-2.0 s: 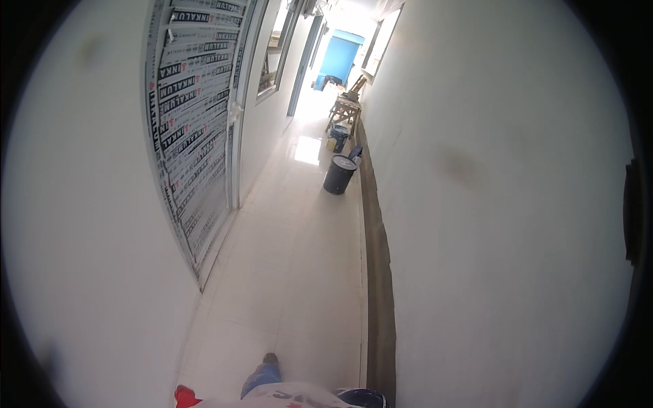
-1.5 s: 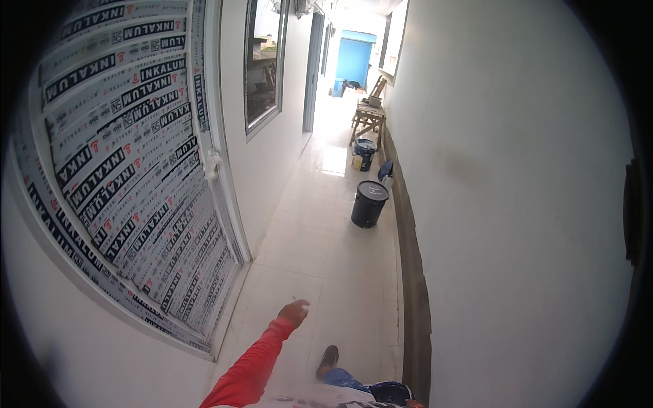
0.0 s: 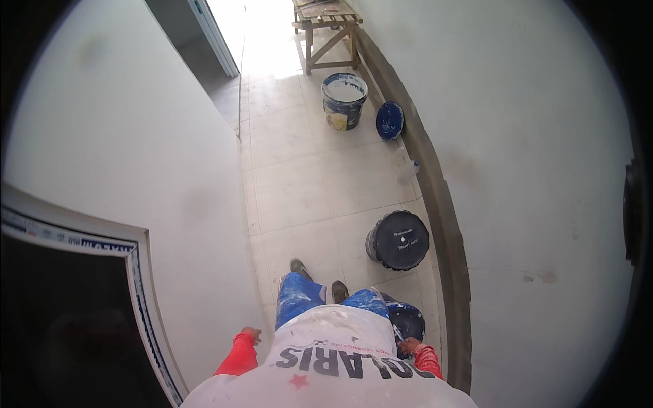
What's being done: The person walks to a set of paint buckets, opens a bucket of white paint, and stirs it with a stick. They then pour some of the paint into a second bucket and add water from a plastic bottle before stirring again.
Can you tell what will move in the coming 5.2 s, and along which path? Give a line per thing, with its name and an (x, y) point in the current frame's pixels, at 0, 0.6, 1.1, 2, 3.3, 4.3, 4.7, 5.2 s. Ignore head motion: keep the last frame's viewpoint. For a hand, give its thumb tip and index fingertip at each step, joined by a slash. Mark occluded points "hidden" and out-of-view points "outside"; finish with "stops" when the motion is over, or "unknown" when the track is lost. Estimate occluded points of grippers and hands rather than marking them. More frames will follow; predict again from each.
dark blue paint bucket: (405, 326) (370, 276) (346, 196) (365, 130) (363, 142) stops
blue bucket lid: (406, 321) (378, 292) (350, 225) (363, 148) (359, 146) (413, 269) (401, 261) (406, 229)
cigarette: hidden (246, 142) hidden hidden hidden (311, 129) (314, 130) (304, 131)
left hand: (262, 330)/(260, 334) (257, 145)/(257, 146) (234, 153)/(232, 159) (289, 123)/(289, 128) (352, 117)/(349, 112) (314, 136)/(314, 136) (317, 139)/(318, 139) (308, 138)/(308, 139)
right hand: (395, 343)/(399, 346) (354, 300)/(365, 307) (340, 216)/(351, 226) (334, 135)/(344, 141) (379, 157)/(386, 161) (399, 238)/(403, 244) (376, 231)/(379, 234) (380, 188)/(383, 188)

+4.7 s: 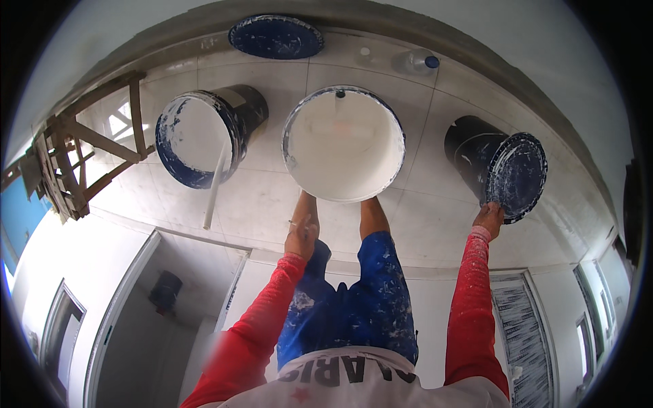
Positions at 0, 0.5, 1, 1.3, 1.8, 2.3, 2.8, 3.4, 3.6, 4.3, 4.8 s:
white stirring pipe: (215, 189) (215, 189) (215, 189) (215, 189) (215, 189) (215, 189) (215, 189) (215, 189) (215, 189) (215, 189) (215, 155)
white paint roller: (340, 103) (340, 103) (363, 97) (350, 122) (347, 119) (351, 99) (340, 102) (340, 102) (340, 102) hidden hidden
cigarette: (293, 222) (287, 230) (285, 230) (281, 236) (280, 232) (281, 230) (259, 247) (233, 398) outside (113, 332) (95, 285)
left hand: (314, 226)/(309, 216) (305, 233)/(300, 224) (300, 235)/(297, 227) (296, 240)/(293, 232) (295, 235)/(293, 228) (296, 234)/(293, 226) (256, 256)/(276, 232) outside outside (108, 349)/(104, 342) (95, 304)/(94, 275)
right hand: (487, 206)/(491, 206) (459, 184)/(462, 178) (349, 102)/(365, 97) (341, 123)/(351, 119) (344, 120)/(355, 111) (351, 107)/(366, 99) (363, 186)/(369, 177) (337, 262)/(343, 255) (340, 266)/(347, 261) (284, 219)/(292, 215) (234, 159)/(240, 145)

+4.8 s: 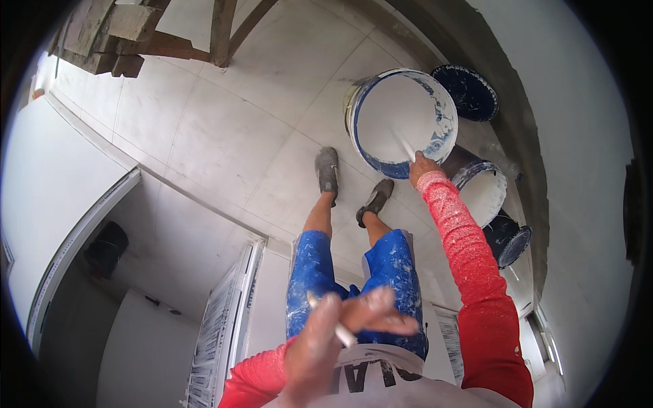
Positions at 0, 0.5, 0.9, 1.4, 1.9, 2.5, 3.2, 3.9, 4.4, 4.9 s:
white stirring pipe: (408, 150) (399, 141) (411, 132) (429, 144) (404, 156) (424, 131) (408, 168) (430, 173) stops
white paint roller: hidden hidden hidden hidden hidden hidden hidden (480, 166) (498, 188) (507, 185)
cigarette: (333, 321) (281, 284) (291, 290) (293, 292) (292, 291) (285, 286) hidden hidden hidden hidden
left hand: (288, 384)/(356, 285) (285, 278)/(280, 275) (288, 281)/(286, 277) (288, 284)/(286, 279) (290, 282)/(288, 277) (293, 282)/(288, 276) (287, 272)/(282, 265) (276, 271)/(270, 269) (287, 267)/(282, 270) (286, 266)/(276, 264)
right hand: (418, 165)/(420, 154) (415, 156)/(417, 153) (421, 148)/(423, 146) (427, 157)/(431, 152) (413, 166)/(417, 156) (427, 155)/(429, 149) (412, 165)/(412, 158) (469, 160)/(469, 165) (490, 192)/(490, 194) (505, 182)/(504, 186)

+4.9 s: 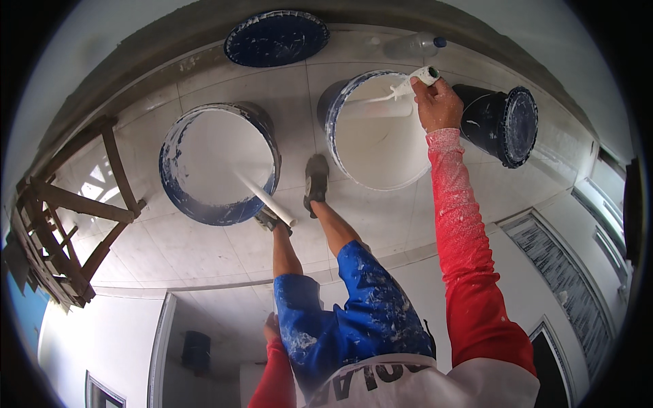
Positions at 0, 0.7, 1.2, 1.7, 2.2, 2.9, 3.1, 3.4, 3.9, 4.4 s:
white stirring pipe: (264, 197) (264, 197) (264, 197) (264, 197) (264, 197) (225, 180) (219, 158) (230, 196) (222, 174) (251, 168)
white paint roller: (394, 94) (391, 85) (397, 76) (380, 64) (380, 62) (362, 61) stops
cigarette: hidden (217, 297) (300, 108) (303, 121) (315, 163) outside (111, 392) (108, 385) (99, 376) (86, 372)
left hand: (276, 313)/(273, 312) (241, 290)/(222, 277) (332, 118)/(300, 94) (331, 131)/(305, 107) (324, 180)/(297, 144) outside/(119, 383) outside/(98, 362) (122, 400)/(104, 359) (113, 399)/(91, 369) (96, 395)/(78, 371)
right hand: (411, 80)/(420, 82) (413, 71)/(423, 75) (417, 51)/(428, 57) (386, 32)/(399, 32) (396, 45)/(409, 45) (258, 187)/(253, 168) (270, 156)/(258, 142) (268, 194)/(268, 170) (262, 171)/(262, 152) (290, 172)/(291, 148)

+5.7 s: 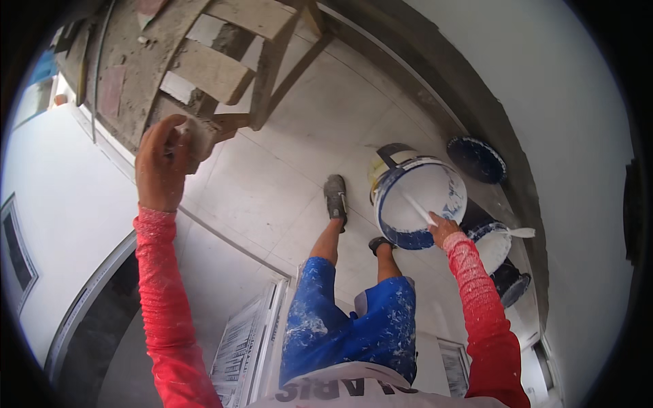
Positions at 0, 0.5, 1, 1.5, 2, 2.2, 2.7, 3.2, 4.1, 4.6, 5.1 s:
white stirring pipe: (420, 210) (453, 200) (447, 215) (442, 222) (442, 247) (424, 254) (426, 266) (429, 272) (421, 256) (422, 250) (429, 250)
cigarette: (180, 136) (184, 114) (187, 103) hidden hidden hidden hidden hidden hidden hidden hidden
left hand: (185, 129)/(186, 110) (188, 119)/(191, 101) (185, 117)/(188, 89) (181, 108)/(180, 79) (365, 163)/(362, 161) (386, 158)/(377, 152) (457, 170)/(452, 165) (458, 172)/(454, 167) (372, 176)/(367, 168) (367, 214)/(379, 216) (358, 169)/(366, 166)
right hand: (431, 235)/(434, 221) (454, 222)/(456, 209) (441, 234)/(447, 223) (434, 245)/(442, 230) (428, 248)/(422, 229) (405, 258)/(410, 240) (407, 273)/(416, 252) (414, 270)/(419, 252) (402, 262)/(405, 248) (404, 250)/(407, 237) (411, 247)/(415, 233)

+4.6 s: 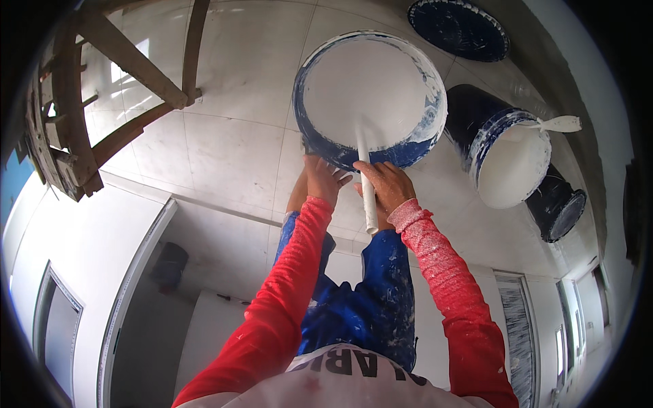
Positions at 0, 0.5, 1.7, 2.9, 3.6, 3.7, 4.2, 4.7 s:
Dulux paint bucket with yellow label: (369, 101) (374, 101) (366, 105) (413, 218) (445, 217) (449, 218) (450, 221) (457, 226)
white stirring pipe: (366, 182) (386, 179) (380, 184) (475, 349) (512, 343) (517, 340) (523, 338) (523, 337)
left hand: (302, 153)/(333, 148) (268, 107)/(294, 97) (278, 170)/(294, 170) (310, 170)/(306, 180) (313, 200)/(315, 210) (315, 204)/(316, 214) (317, 224)/(314, 226) (329, 231)/(324, 241)
right hand: (360, 185)/(358, 166) (371, 178)/(370, 156) (356, 188)/(367, 173) (444, 383)/(460, 339) (501, 365)/(501, 324) (506, 362)/(506, 322) (514, 358)/(514, 322) (515, 355)/(514, 320)

